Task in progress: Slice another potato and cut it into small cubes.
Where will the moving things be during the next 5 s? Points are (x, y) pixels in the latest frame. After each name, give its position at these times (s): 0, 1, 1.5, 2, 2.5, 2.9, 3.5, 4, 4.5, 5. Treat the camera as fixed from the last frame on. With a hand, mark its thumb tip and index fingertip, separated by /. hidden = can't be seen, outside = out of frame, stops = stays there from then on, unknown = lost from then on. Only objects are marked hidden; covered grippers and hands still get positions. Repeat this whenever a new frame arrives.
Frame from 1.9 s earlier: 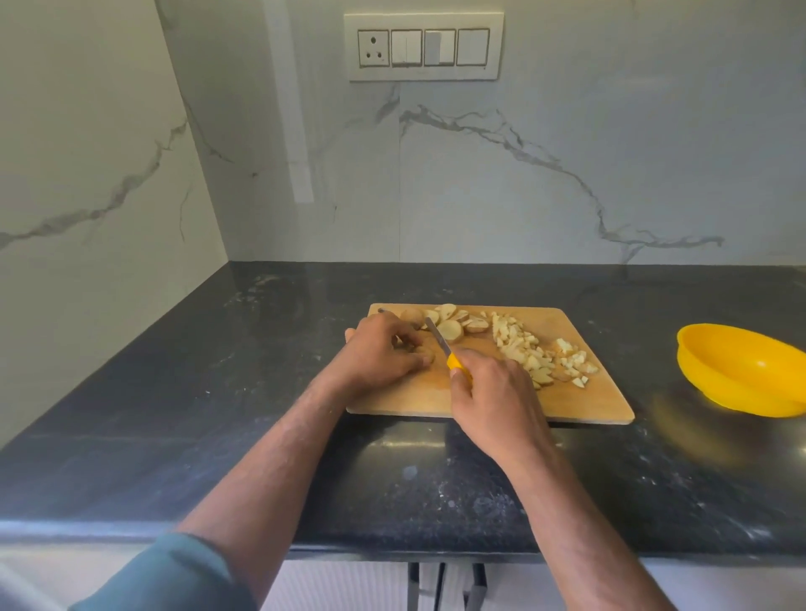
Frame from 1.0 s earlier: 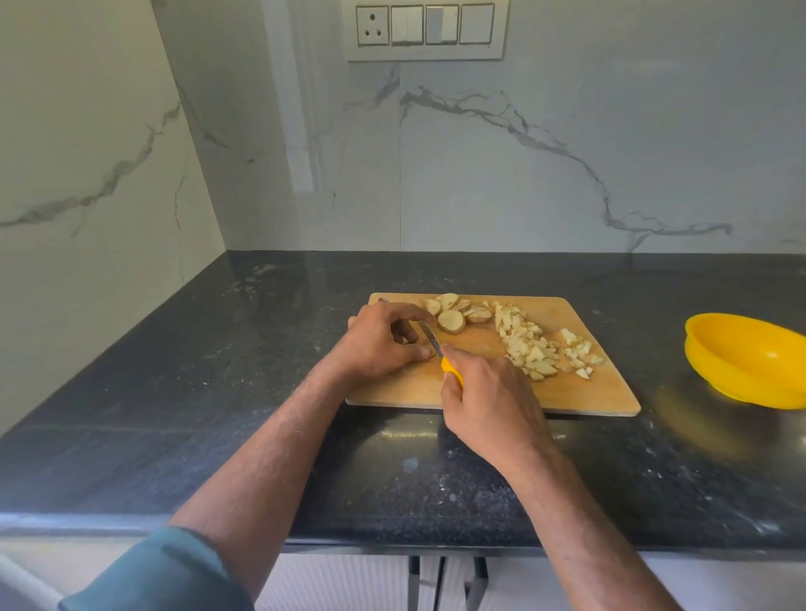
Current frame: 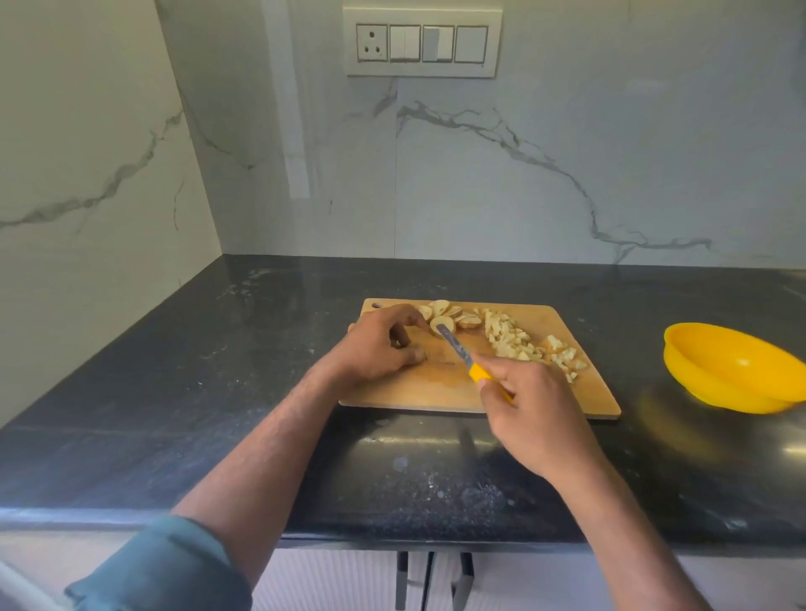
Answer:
yellow-handled knife: (472, 365) (433, 365) (440, 379) (441, 358) (435, 367) (434, 365) (438, 380) (436, 367) (433, 369) (432, 374)
left hand: (424, 353)/(430, 329) (417, 355)/(419, 323) (421, 352)/(430, 343) (416, 356)/(411, 329) (413, 354)/(408, 325) (413, 353)/(412, 323) (413, 353)/(426, 342) (412, 355)/(403, 327) (409, 355)/(402, 335) (408, 350)/(422, 337)
right hand: (482, 378)/(470, 346) (434, 373)/(426, 349) (450, 397)/(434, 367) (443, 373)/(438, 342) (434, 382)/(426, 350) (441, 374)/(431, 349) (448, 396)/(433, 366) (441, 383)/(433, 352) (439, 383)/(428, 364) (439, 384)/(426, 357)

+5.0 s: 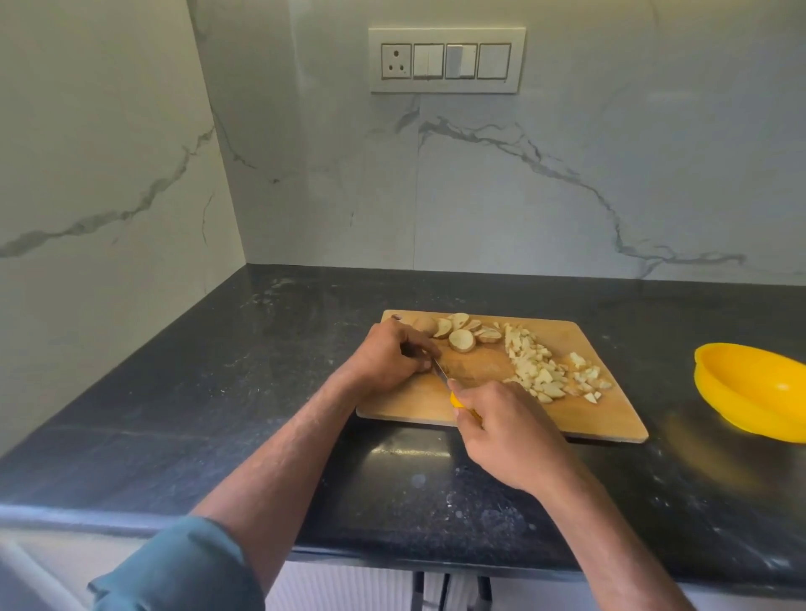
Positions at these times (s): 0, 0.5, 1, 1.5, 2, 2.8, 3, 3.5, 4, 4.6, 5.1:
yellow-handled knife: (451, 391) (483, 375) (478, 380) (478, 384) (474, 389) (461, 378) (460, 377) (460, 383) (487, 405) (469, 395) (462, 390)
left hand: (426, 365)/(441, 352) (443, 369)/(458, 355) (451, 357)/(444, 357) (437, 365)/(437, 353) (422, 362)/(429, 353) (442, 363)/(438, 354) (441, 364)/(438, 355) stops
right hand: (458, 401)/(445, 373) (491, 388)/(485, 359) (486, 390)/(481, 362) (479, 397)/(474, 368) (473, 402)/(465, 372) (459, 390)/(451, 362) (457, 389)/(451, 358) (461, 392)/(451, 362) (493, 418)/(481, 386) (476, 405)/(471, 373) (468, 399)/(459, 371)

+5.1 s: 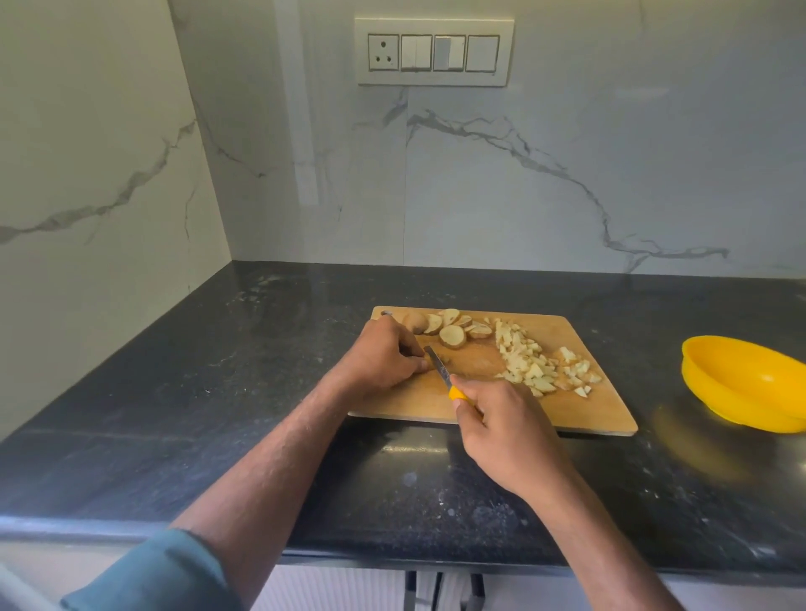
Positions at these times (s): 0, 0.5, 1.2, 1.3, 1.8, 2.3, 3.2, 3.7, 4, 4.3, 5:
yellow-handled knife: (452, 387) (451, 390) (452, 391) (452, 390) (453, 388) (446, 384) (465, 402) (435, 387) (481, 386) (506, 365) (507, 361)
left hand: (426, 359)/(425, 356) (425, 360)/(424, 356) (421, 361)/(422, 358) (422, 360)/(421, 360) (423, 360)/(423, 356) (423, 360)/(424, 359) (424, 355)/(426, 355) (410, 333)/(410, 339) (419, 347)/(420, 348) (424, 349)/(426, 348) (462, 339)/(464, 324)
right hand: (458, 395)/(449, 367) (458, 405)/(445, 369) (454, 401)/(448, 366) (454, 400)/(448, 364) (453, 400)/(449, 367) (450, 388)/(443, 368) (473, 405)/(462, 380) (437, 398)/(427, 371) (481, 396)/(472, 376) (505, 373)/(505, 343) (504, 365)/(507, 334)

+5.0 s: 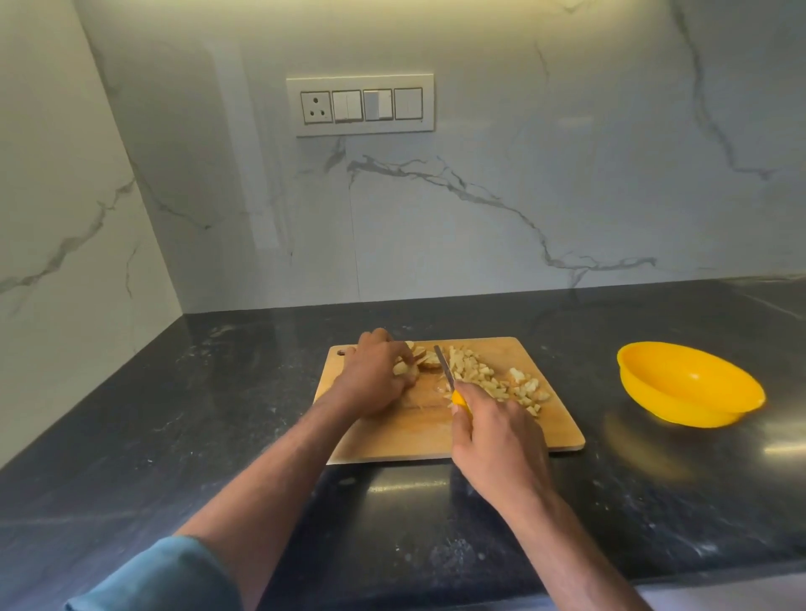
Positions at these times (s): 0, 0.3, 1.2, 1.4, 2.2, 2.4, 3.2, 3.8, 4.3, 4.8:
yellow-handled knife: (455, 391) (450, 394) (426, 413) (422, 415) (414, 417) (414, 418) (416, 411) (403, 412) (433, 430) (410, 407)
round potato slice: (404, 369) (405, 370) (392, 401) stops
left hand: (416, 371)/(418, 356) (419, 369)/(404, 354) (403, 414)/(401, 363) (404, 408)/(397, 364) (401, 397)/(407, 372) (401, 398)/(408, 379) (397, 401)/(392, 366) (395, 400)/(395, 371) (397, 400)/(402, 389) (390, 404)/(385, 364)
right hand: (452, 395)/(453, 364) (448, 397)/(448, 368) (423, 425)/(416, 395) (422, 427)/(416, 398) (409, 425)/(404, 398) (410, 425)/(405, 397) (419, 421)/(413, 398) (402, 417)/(394, 392) (440, 440)/(427, 415) (413, 415)/(406, 392)

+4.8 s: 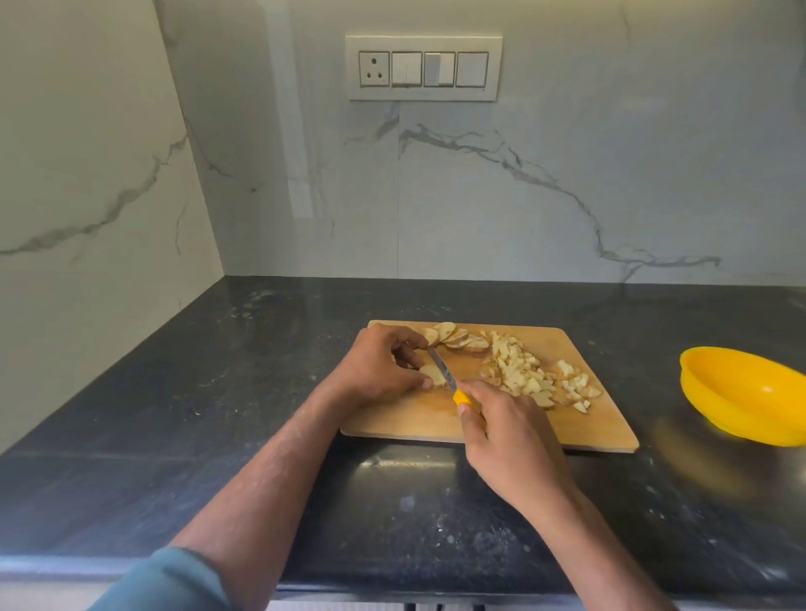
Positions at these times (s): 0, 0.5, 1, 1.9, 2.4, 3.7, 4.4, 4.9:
yellow-handled knife: (456, 389) (450, 399) (444, 397) (448, 392) (444, 397) (488, 373) (472, 399) (460, 399)
left hand: (430, 384)/(427, 344) (429, 384)/(426, 349) (431, 384)/(435, 362) (417, 381)/(415, 361) (421, 382)/(418, 361) (455, 367)/(427, 365) (439, 381)/(441, 363) (430, 381)/(428, 369)
right hand: (459, 398)/(451, 374) (451, 410)/(444, 385) (443, 398)/(436, 376) (452, 404)/(447, 382) (443, 403)/(437, 383) (494, 383)/(486, 372) (470, 406)/(468, 385) (458, 404)/(454, 379)

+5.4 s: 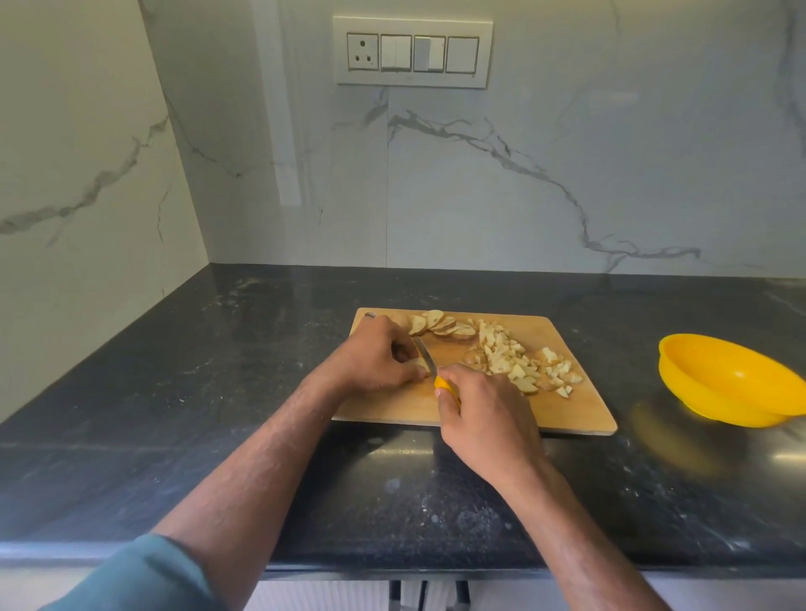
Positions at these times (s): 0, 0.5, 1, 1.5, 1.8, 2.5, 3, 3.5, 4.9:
yellow-handled knife: (438, 377) (437, 383) (456, 387) (441, 390) (439, 392) (450, 381) (438, 387) (442, 386) (435, 389)
right hand: (436, 381)/(433, 358) (436, 390)/(429, 368) (454, 399)/(450, 376) (438, 401)/(433, 385) (433, 401)/(430, 376) (447, 390)/(444, 365) (440, 391)/(432, 370) (440, 397)/(437, 376) (438, 400)/(432, 380)

